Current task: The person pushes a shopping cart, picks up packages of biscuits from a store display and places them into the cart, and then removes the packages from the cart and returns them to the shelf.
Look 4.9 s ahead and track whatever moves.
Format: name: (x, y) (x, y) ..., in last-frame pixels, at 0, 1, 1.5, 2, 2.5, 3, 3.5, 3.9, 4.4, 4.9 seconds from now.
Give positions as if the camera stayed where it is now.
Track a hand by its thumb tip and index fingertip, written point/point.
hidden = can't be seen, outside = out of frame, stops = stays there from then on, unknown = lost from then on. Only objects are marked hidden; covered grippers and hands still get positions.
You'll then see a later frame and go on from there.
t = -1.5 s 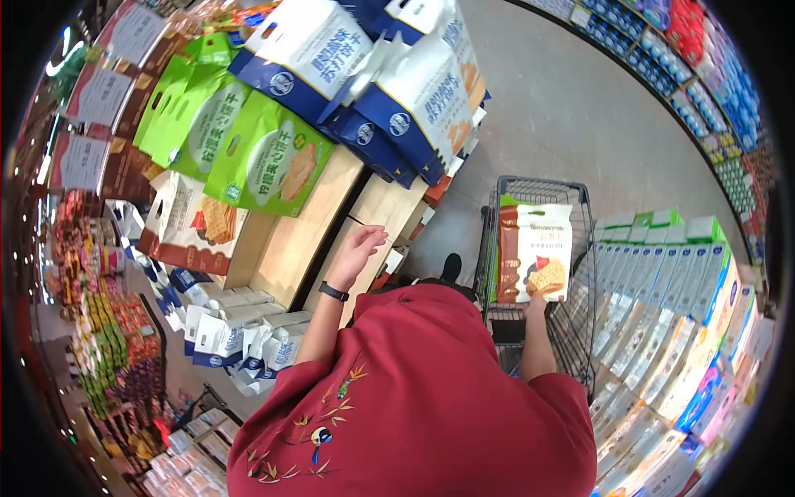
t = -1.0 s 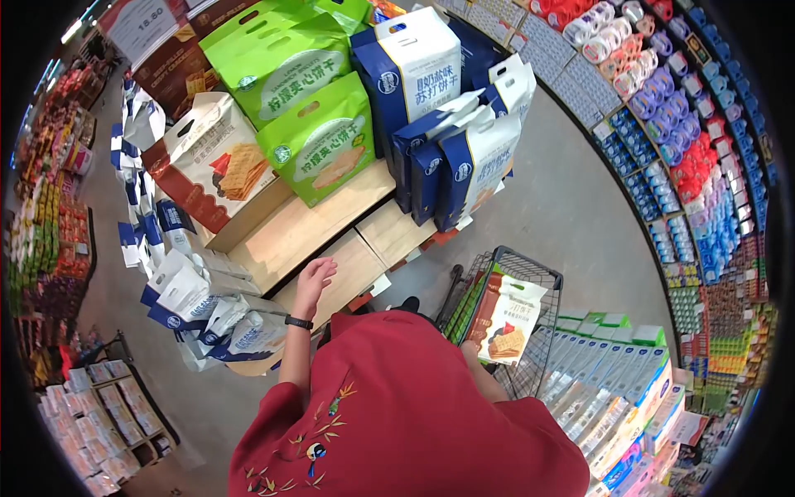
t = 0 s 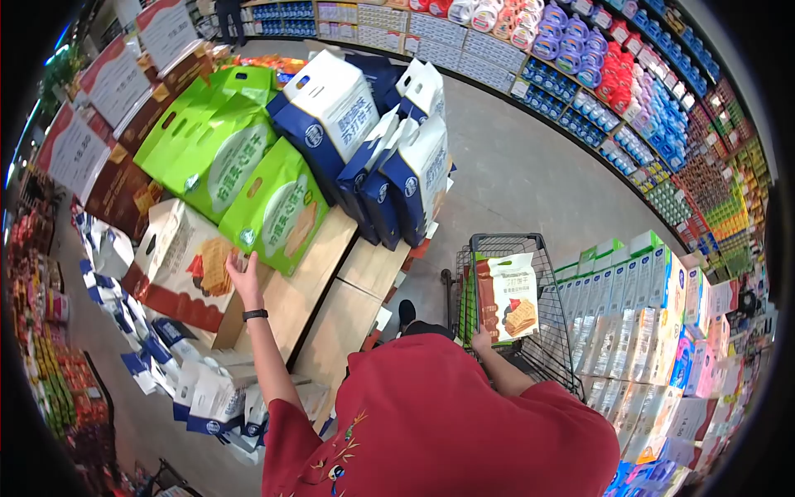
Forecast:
green lemon biscuit bag: (278, 209) (283, 248) (309, 295) (369, 272) (460, 250) (516, 284) (503, 297) (506, 298) (500, 308) (500, 308)
left hand: (253, 255)/(232, 252) (283, 287)/(267, 283) (300, 339)/(283, 333) (352, 325)/(338, 305) (463, 272)/(453, 255) (493, 268)/(489, 263) (449, 273)/(447, 272) (415, 280)/(415, 279) (341, 315)/(351, 314) (357, 340)/(368, 342)
right hand: (474, 331)/(476, 327) (471, 336)/(471, 334) (473, 342)/(481, 338) (452, 318)/(442, 307) (508, 304)/(501, 291) (545, 319)/(537, 314) (530, 319)/(524, 319) (527, 323)/(528, 332) (513, 340)/(515, 352) (472, 364)/(472, 370)

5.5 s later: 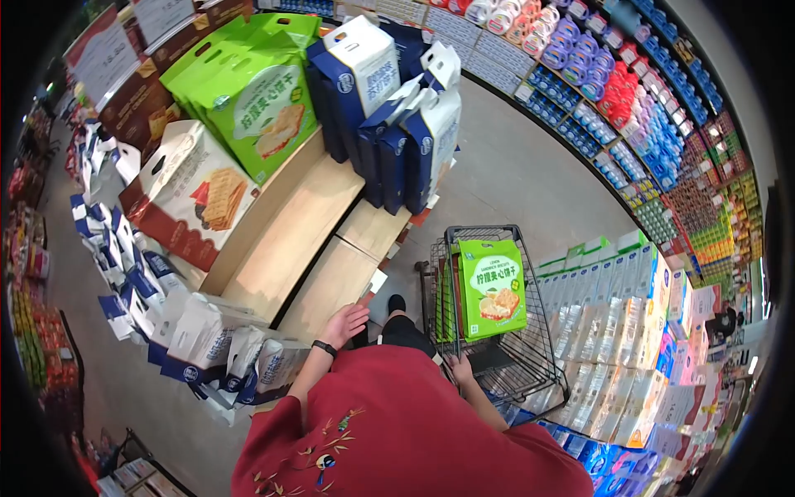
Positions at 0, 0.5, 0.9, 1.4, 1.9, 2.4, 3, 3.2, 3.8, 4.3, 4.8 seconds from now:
green lemon biscuit bag: (492, 287) (492, 287) (492, 287) (492, 287) (492, 287) (483, 292) (479, 291) (488, 287) (502, 274) (500, 259) (423, 214)
left hand: (351, 305)/(362, 308) (345, 300)/(357, 302) (350, 298)/(362, 301) (353, 296)/(366, 297) (355, 293)/(367, 296) (371, 283)/(382, 288) (373, 255)/(380, 259) (373, 243)/(382, 246) (373, 243)/(381, 246) (401, 239)/(404, 241) (388, 242)/(388, 232)
right hand: (451, 356)/(450, 355) (439, 370)/(449, 363) (441, 367)/(449, 361) (451, 364)/(452, 358) (449, 358)/(448, 360) (494, 326)/(485, 332) (489, 317)/(481, 318) (497, 310)/(490, 312) (511, 294)/(503, 291) (516, 293)/(511, 289) (478, 254)/(464, 238)

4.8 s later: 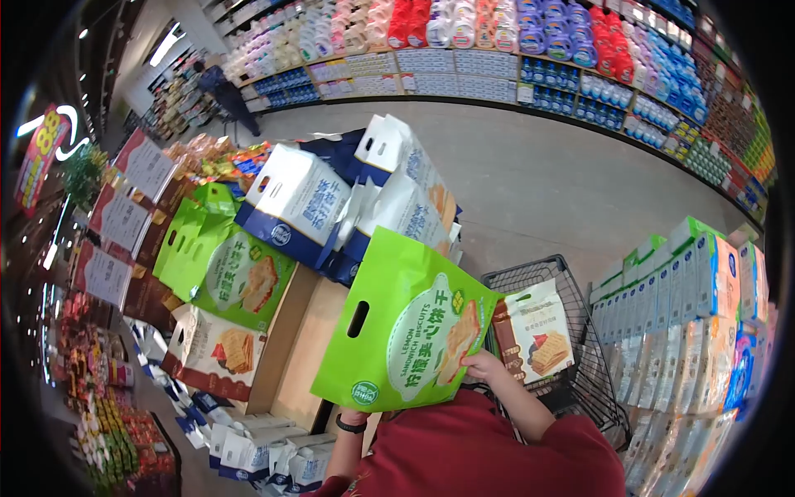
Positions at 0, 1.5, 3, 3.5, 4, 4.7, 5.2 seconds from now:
green lemon biscuit bag: (407, 326) (302, 365) (275, 302) stops
left hand: (354, 381)/(362, 365) (315, 412)/(298, 403) (273, 323)/(265, 328) (314, 354)/(303, 367) (400, 383)/(396, 380) (401, 393)/(405, 395) (405, 383)/(409, 382)
right hand: (462, 363)/(448, 345) (353, 377)/(351, 368) (314, 304)/(329, 300) (374, 333)/(371, 327) (540, 354)/(540, 354) (534, 358)/(524, 358) (542, 359)/(539, 356)

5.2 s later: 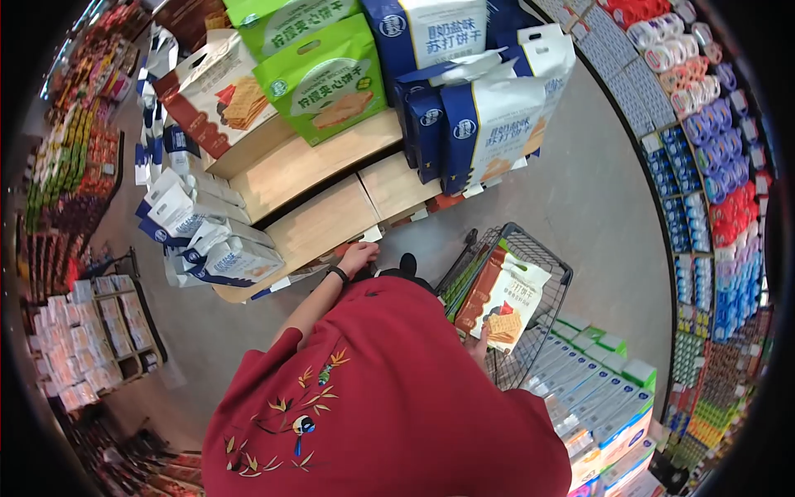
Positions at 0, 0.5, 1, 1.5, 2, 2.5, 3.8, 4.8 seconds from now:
white and brown cracker bag: (503, 299) (510, 300) (519, 301) (361, 228) (301, 181) (252, 156) (248, 144) (248, 144)
left hand: (376, 246)/(379, 248) (349, 218)/(357, 220) (319, 213)/(332, 216) (270, 197)/(286, 197) (220, 163)/(228, 161) (199, 132)/(202, 132) (231, 137)/(224, 125) (359, 247)/(359, 244)
right hand: (485, 328)/(484, 322) (503, 331)/(500, 326) (495, 350)/(494, 340) (400, 273)/(396, 257) (319, 212)/(318, 205) (266, 170)/(273, 168) (444, 273)/(444, 270) (478, 308)/(467, 306)

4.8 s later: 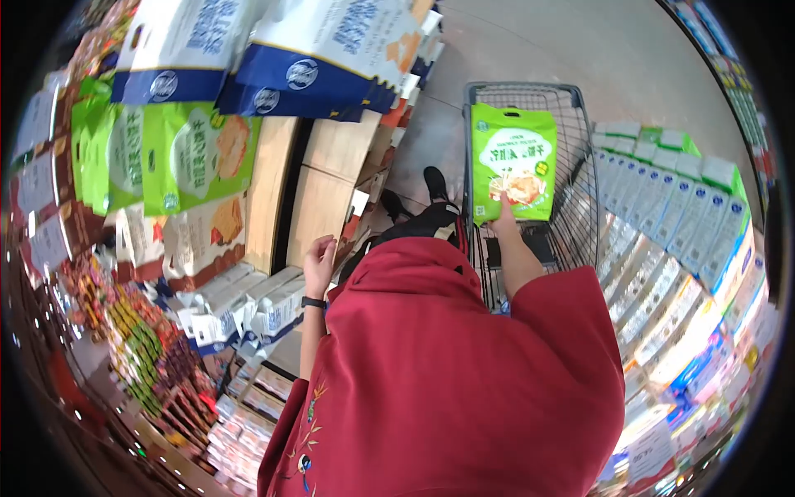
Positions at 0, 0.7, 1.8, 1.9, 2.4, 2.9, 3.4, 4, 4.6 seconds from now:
green lemon biscuit bag: (513, 163) (521, 166) (424, 220) (361, 239) (233, 278) (215, 271) (195, 188) (189, 153) (207, 150)
left hand: (333, 244)/(333, 239) (331, 247)/(333, 242) (295, 223)/(321, 216) (267, 225)/(307, 216) (217, 296)/(223, 255) (197, 292)/(197, 284) (159, 209)/(163, 207) (147, 162)/(149, 162) (156, 239)/(145, 236)
right hand: (506, 192)/(495, 195) (517, 192)/(514, 189) (506, 284)/(515, 247) (461, 309)/(469, 263) (374, 277)/(375, 239) (289, 221)/(281, 206) (266, 179)/(268, 176) (251, 149)/(275, 140) (252, 152)/(278, 133)

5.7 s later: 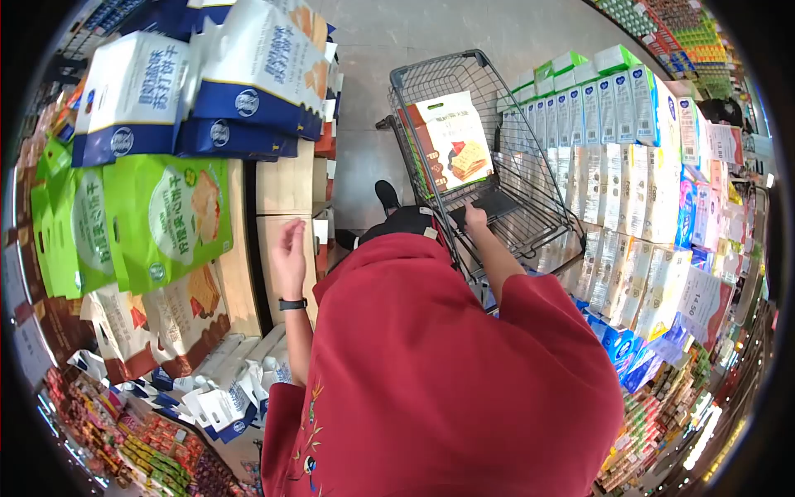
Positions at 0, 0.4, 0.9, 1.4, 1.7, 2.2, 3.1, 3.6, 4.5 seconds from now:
white and brown cracker bag: (447, 143) (447, 143) (445, 142) (467, 131) (475, 134) (444, 128) (223, 340) (195, 350) (175, 348)
left hand: (300, 228)/(300, 221) (344, 224)/(343, 220) (347, 224)/(346, 222) (350, 209)/(351, 205) (340, 211)/(342, 207) (299, 205)/(320, 197) (205, 362)/(202, 349) (177, 372)/(173, 362) (190, 367)/(181, 365)
right hand: (465, 202)/(466, 211) (458, 169)/(457, 181) (446, 179)/(448, 182) (482, 160)/(482, 157) (502, 156)/(498, 153) (511, 172)/(504, 156) (279, 277)/(268, 262) (231, 308)/(239, 302) (263, 274)/(267, 270)

